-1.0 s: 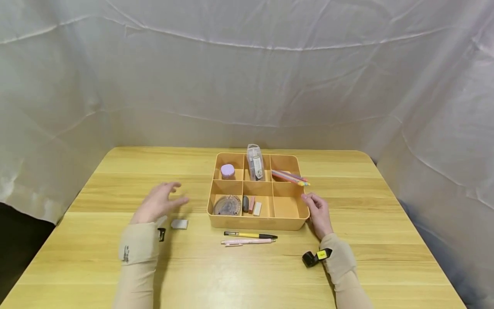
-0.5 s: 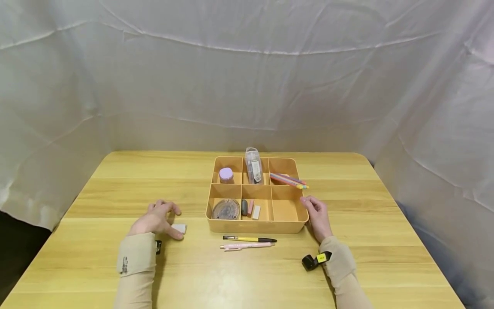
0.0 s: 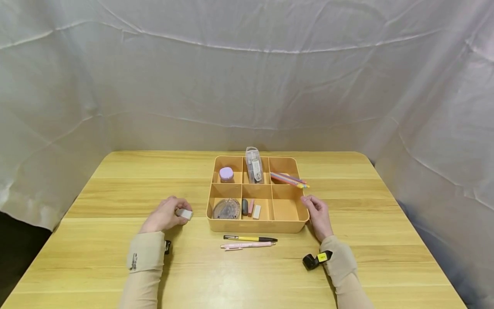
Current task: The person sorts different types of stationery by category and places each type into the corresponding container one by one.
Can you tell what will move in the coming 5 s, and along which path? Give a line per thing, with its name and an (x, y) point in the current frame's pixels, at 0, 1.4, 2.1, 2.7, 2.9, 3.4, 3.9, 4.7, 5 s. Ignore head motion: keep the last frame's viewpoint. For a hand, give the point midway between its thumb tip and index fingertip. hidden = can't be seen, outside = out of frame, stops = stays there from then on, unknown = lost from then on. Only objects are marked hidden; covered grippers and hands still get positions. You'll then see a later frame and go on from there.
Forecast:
grey-white rectangular eraser: (184, 214) (185, 212) (185, 212) (189, 198) (194, 193) (217, 189) (241, 194) (259, 206) (260, 207)
left hand: (190, 219) (190, 215) (190, 214) (194, 198) (199, 191) (221, 188) (246, 194) (264, 207) (265, 208)

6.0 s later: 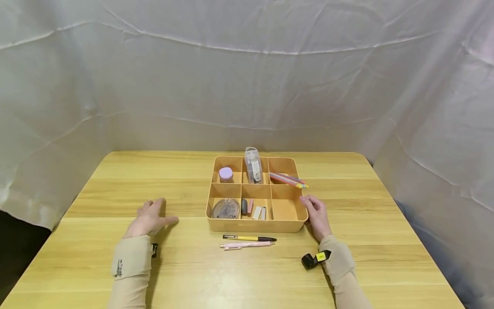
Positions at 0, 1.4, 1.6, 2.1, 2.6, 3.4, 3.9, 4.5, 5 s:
slim white eraser: hidden hidden hidden hidden hidden hidden (184, 200) (205, 191) (236, 197)
left hand: (172, 207) (175, 222) (176, 223) (174, 225) (174, 223) (183, 217) (188, 198) (210, 189) (242, 195)

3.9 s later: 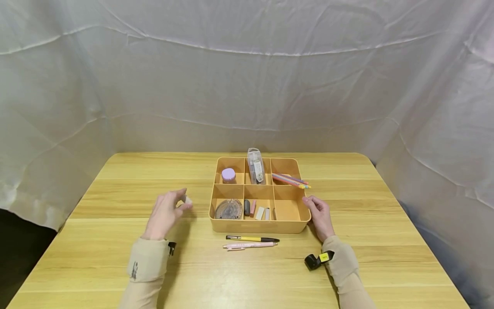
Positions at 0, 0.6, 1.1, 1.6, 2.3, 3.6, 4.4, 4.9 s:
slim white eraser: (188, 201) (208, 192) (239, 198) (258, 206) (261, 213) stops
left hand: (191, 199) (213, 190) (244, 195) (263, 199) (216, 187) (215, 189) unknown
right hand: (304, 202) (304, 202) (304, 202) (304, 202) (305, 202) (305, 201) (322, 199) (328, 196)

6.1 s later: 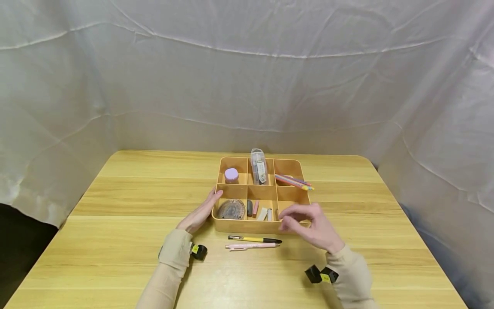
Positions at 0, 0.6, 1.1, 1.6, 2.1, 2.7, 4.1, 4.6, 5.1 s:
pink click pen: (252, 246) (250, 246) (251, 246) (250, 246) (251, 247) (251, 248) (258, 228) (281, 196) (292, 193)
right hand: (283, 221) (256, 248) (257, 247) (256, 248) (255, 249) (257, 249) (261, 231) (283, 204) (293, 195)

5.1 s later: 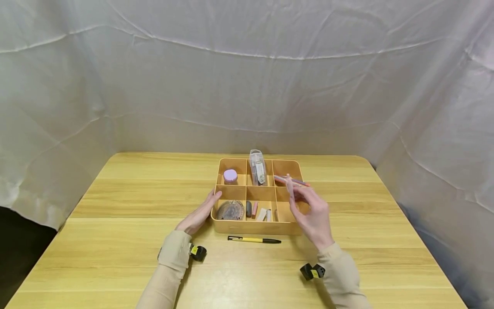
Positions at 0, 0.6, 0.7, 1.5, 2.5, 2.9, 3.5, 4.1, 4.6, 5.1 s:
pink click pen: (291, 193) (288, 198) (287, 198) (286, 204) stops
right hand: (292, 195) (290, 202) (289, 203) (288, 202) (257, 240) (257, 242) stops

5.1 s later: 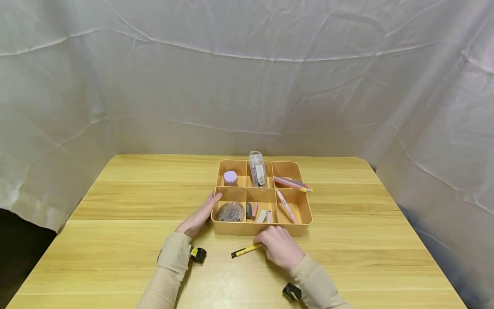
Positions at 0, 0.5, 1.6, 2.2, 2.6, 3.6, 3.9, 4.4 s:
yellow and black pen: (255, 247) (255, 249) (255, 251) (254, 248) (252, 243) (256, 220) (271, 209) (290, 192)
right hand: (261, 243) (261, 245) (260, 248) (259, 248) (255, 245) (257, 225) (270, 214) (288, 199)

